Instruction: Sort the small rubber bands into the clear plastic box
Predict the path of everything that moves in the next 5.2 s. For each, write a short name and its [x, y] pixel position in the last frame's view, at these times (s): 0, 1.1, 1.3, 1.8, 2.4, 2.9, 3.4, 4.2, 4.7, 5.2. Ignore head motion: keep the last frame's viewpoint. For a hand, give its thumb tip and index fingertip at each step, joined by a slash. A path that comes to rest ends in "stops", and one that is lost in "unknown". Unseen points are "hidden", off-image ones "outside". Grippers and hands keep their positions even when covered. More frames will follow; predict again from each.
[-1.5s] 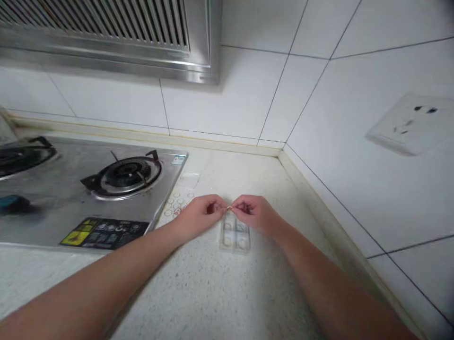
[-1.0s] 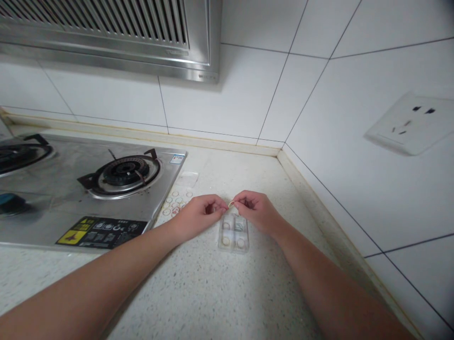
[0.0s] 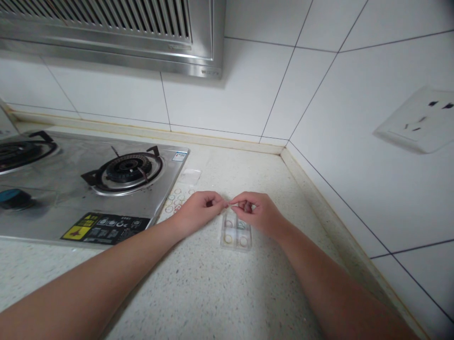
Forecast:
small yellow rubber band: [230, 205] [232, 234] [230, 240] stops
small pale green rubber band: hidden hidden hidden hidden hidden hidden hidden [218, 202] [230, 203] [231, 203]
left hand: [227, 204]/[225, 213] [230, 231]/[231, 237] [228, 236]/[232, 240] [228, 234]/[229, 240] [187, 188]/[187, 188] [186, 205]/[187, 206] [188, 204]/[186, 205] [218, 205]/[217, 207] [227, 204]/[227, 205] [229, 204]/[228, 207]

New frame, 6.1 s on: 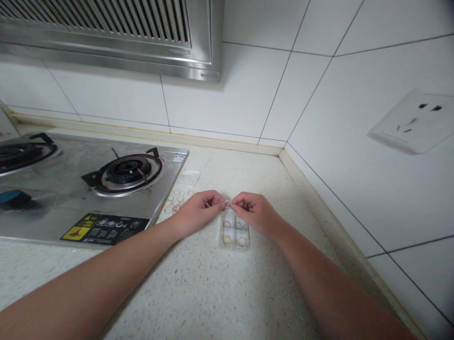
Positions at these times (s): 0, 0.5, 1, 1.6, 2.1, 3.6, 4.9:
left hand: [227, 205]/[225, 209] [228, 207]/[225, 212] [225, 204]/[223, 209] [223, 202]/[222, 205] [223, 204]/[221, 208] [219, 209]/[219, 209] [216, 212]/[218, 213]
right hand: [232, 207]/[232, 211] [232, 207]/[233, 209] [233, 208]/[234, 210] [236, 208]/[237, 210] [237, 210]/[239, 211] [239, 212]/[242, 213] [239, 213]/[243, 214]

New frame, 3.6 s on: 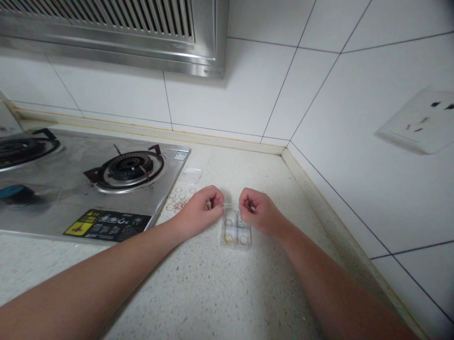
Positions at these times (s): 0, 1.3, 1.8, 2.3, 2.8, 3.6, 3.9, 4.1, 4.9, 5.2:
small pale green rubber band: [231, 206] [232, 208] [233, 208] [242, 215] [241, 221] [243, 226] hidden hidden hidden [240, 220]
left hand: [221, 207]/[221, 208] [218, 210]/[220, 211] [224, 213]/[226, 214] [225, 215]/[230, 215] [226, 217]/[230, 218] [226, 217]/[230, 219] [226, 217]/[230, 219] [227, 217]/[230, 220] [226, 218]/[230, 220] [225, 221]/[228, 223]
right hand: [241, 211]/[244, 212] [241, 211]/[245, 213] [238, 213]/[242, 214] [249, 217]/[251, 218] [247, 222]/[249, 224] [242, 219]/[253, 232] [241, 217]/[260, 225] [241, 214]/[259, 221] [240, 211]/[249, 224] [247, 195]/[251, 211]

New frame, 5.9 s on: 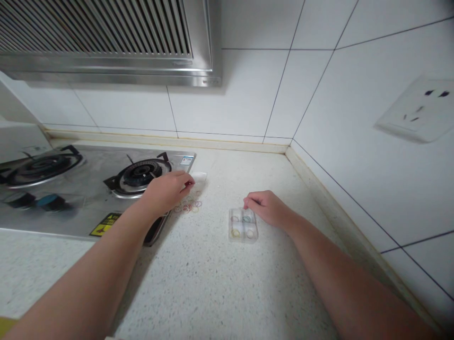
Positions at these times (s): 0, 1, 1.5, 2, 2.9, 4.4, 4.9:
small reddish rubber band: hidden hidden hidden [226, 208] [237, 206] stops
left hand: [192, 185]/[192, 186] [197, 193]/[197, 196] [205, 195]/[205, 194] [224, 208]/[224, 208] [236, 206]/[236, 210] stops
right hand: [245, 200]/[247, 211] [246, 200]/[246, 209] [246, 201]/[243, 206] [243, 205]/[244, 212] [242, 205]/[240, 207] [238, 212]/[242, 213] [239, 209]/[242, 208]

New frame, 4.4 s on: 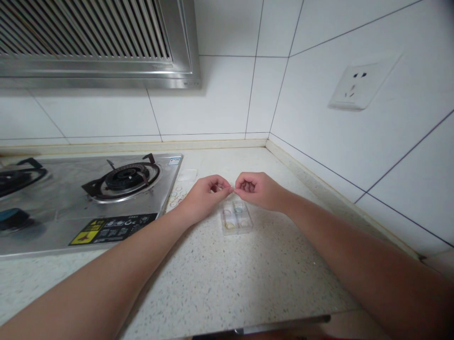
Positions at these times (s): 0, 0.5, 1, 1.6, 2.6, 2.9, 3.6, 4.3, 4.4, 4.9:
small reddish rubber band: [233, 190] [233, 188] [232, 186] [234, 190] [234, 190] [233, 189] [240, 197] [242, 223] stops
right hand: [234, 192]/[238, 193] [235, 189]/[238, 190] [236, 188]/[236, 190] [235, 191]/[239, 191] [235, 192]/[239, 192] [235, 192]/[236, 193] [240, 193]/[241, 194] [246, 221]/[245, 225] [244, 215]/[246, 220] [243, 195]/[242, 197]

